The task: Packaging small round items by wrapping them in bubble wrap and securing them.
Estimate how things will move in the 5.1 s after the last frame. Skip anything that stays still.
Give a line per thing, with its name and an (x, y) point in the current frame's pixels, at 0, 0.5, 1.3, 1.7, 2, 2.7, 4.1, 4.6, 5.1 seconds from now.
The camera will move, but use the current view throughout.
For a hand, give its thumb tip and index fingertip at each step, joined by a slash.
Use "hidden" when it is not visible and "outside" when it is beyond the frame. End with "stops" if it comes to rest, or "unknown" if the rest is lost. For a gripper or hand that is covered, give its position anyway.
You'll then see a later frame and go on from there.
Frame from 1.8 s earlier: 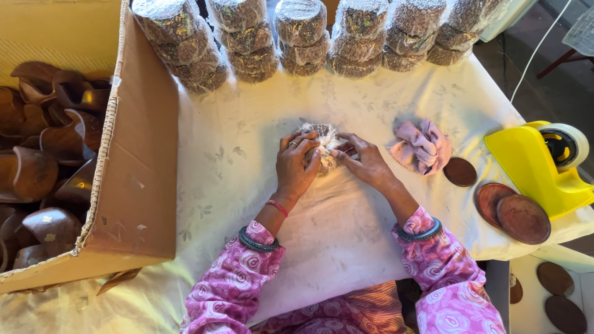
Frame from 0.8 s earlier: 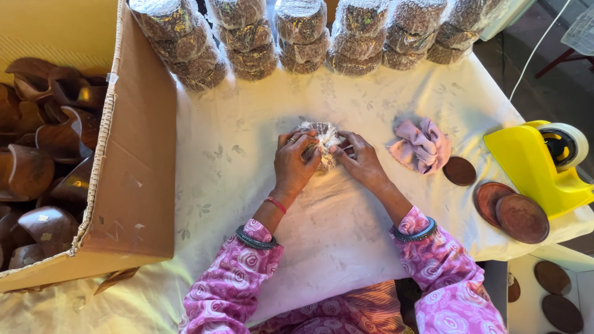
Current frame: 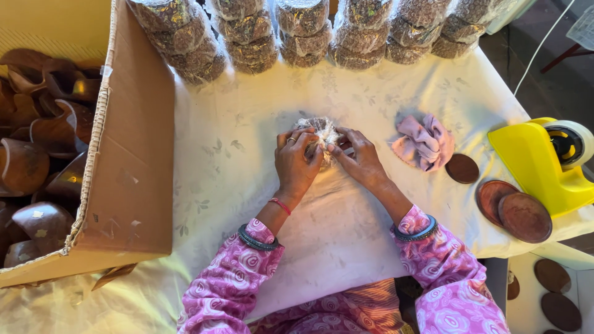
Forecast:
left hand: (320, 148)/(315, 140) (320, 148)/(315, 139) (320, 148)/(314, 138) (320, 148)/(315, 130) (320, 147)/(316, 133) (321, 151)/(319, 141) (324, 151)/(315, 130) (319, 149)/(308, 128) (319, 146)/(305, 120)
right hand: (330, 147)/(338, 129) (329, 148)/(337, 130) (332, 146)/(341, 129) (331, 147)/(337, 126) (334, 151)/(327, 139) (535, 180)/(544, 169) outside outside (472, 184)/(474, 179)

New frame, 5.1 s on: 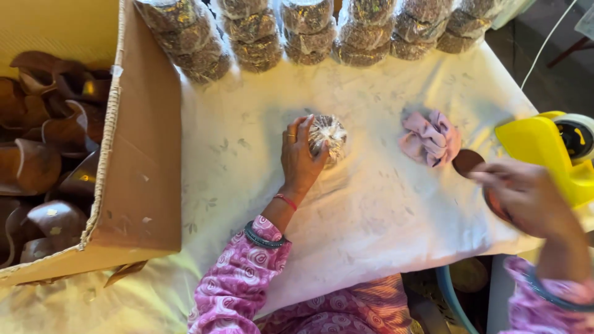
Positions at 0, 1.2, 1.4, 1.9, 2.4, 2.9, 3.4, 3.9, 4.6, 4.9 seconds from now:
left hand: (326, 142)/(313, 117) (328, 145)/(314, 110) (327, 146)/(317, 111) (328, 147)/(323, 130) (330, 147)/(322, 138) stops
right hand: (481, 180)/(483, 175) (334, 139)/(333, 134) (334, 139)/(335, 134) (333, 139)/(338, 130) (334, 136)/(339, 126) (342, 130)/(340, 125) (340, 125)/(338, 116) (333, 122)/(329, 117) (325, 125)/(319, 113) (324, 125)/(319, 108)

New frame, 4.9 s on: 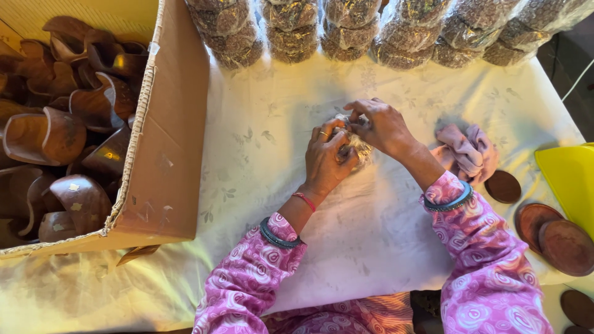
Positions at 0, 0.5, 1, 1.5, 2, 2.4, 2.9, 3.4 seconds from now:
left hand: (353, 150)/(346, 143) (353, 150)/(346, 143) (352, 150)/(347, 143) (351, 150)/(346, 142) (350, 151)/(346, 139) (350, 150)/(346, 139) (353, 147)/(337, 121) (351, 152)/(337, 124)
right hand: (350, 127)/(347, 109) (358, 123)/(363, 102) (376, 148)/(379, 134) (376, 152)/(378, 137) (375, 155)/(376, 138) (375, 157)/(377, 140) (436, 138)/(437, 129) outside

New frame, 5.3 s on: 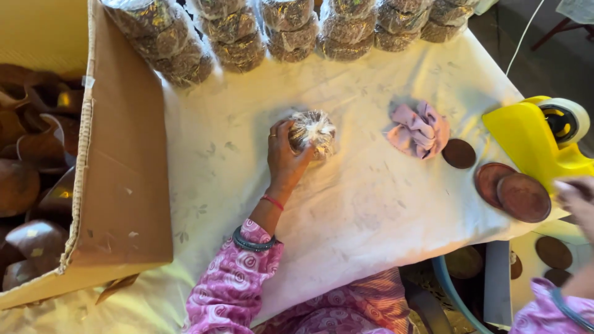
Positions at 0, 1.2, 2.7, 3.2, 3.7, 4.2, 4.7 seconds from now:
left hand: (308, 143)/(291, 122) (316, 144)/(297, 123) (317, 145)/(310, 132) stops

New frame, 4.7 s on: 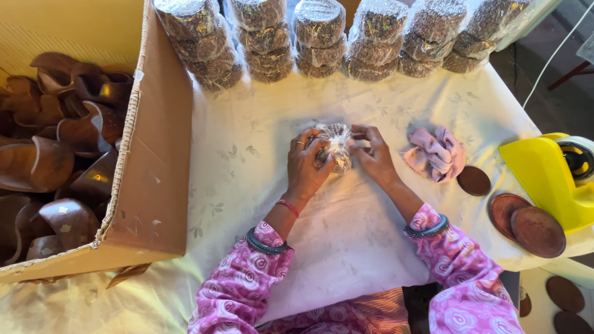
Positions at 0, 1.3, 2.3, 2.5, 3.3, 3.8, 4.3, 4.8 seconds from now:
bubble-wrapped round wooden item: (332, 147) (333, 146) (332, 147) (330, 147) (322, 159) (323, 161) (326, 164) (337, 161)
left hand: (331, 156)/(326, 144) (333, 154)/(318, 130) (321, 152)/(315, 133) (316, 153)/(314, 129) (290, 134)/(321, 128) (296, 134)/(320, 124) (301, 138)/(320, 132) (302, 140)/(324, 136)
right hand: (349, 143)/(351, 127) (353, 142)/(352, 138) (345, 154)/(348, 139) (341, 159)/(348, 140) (331, 173)/(340, 148) (340, 151)/(333, 139) (344, 153)/(333, 156) (356, 147)/(343, 149)

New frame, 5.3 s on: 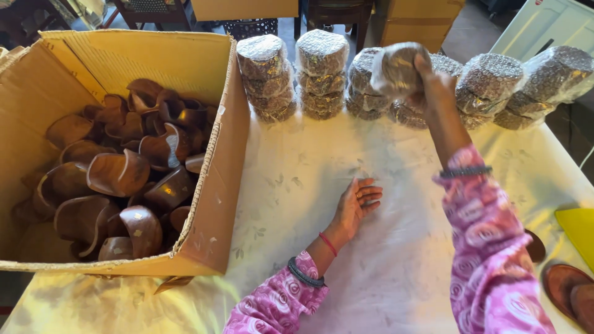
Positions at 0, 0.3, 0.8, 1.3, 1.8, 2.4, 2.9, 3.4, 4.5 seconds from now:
bubble-wrapped round wooden item: (399, 71) (379, 44) (378, 43) (379, 46) (381, 41) stops
crumpled pink cloth: (488, 206) (488, 206) (488, 206) (488, 206) (488, 206) (488, 206) (501, 192) (485, 207) (441, 200)
left hand: (354, 178)/(373, 181) (360, 184)/(377, 187) (364, 183)/(380, 188) (365, 182)/(380, 188) (368, 184)/(381, 190) (392, 221)/(393, 214) (387, 229)/(390, 224) (391, 246)/(395, 239) outside/(441, 323)
right hand: (418, 57)/(412, 73) (393, 25)/(403, 44) (396, 24)/(404, 46) (398, 27)/(403, 55) (412, 162)/(416, 159) (431, 200)/(436, 191) (453, 199)/(473, 173) (476, 202)/(482, 184) (438, 214)/(429, 191)

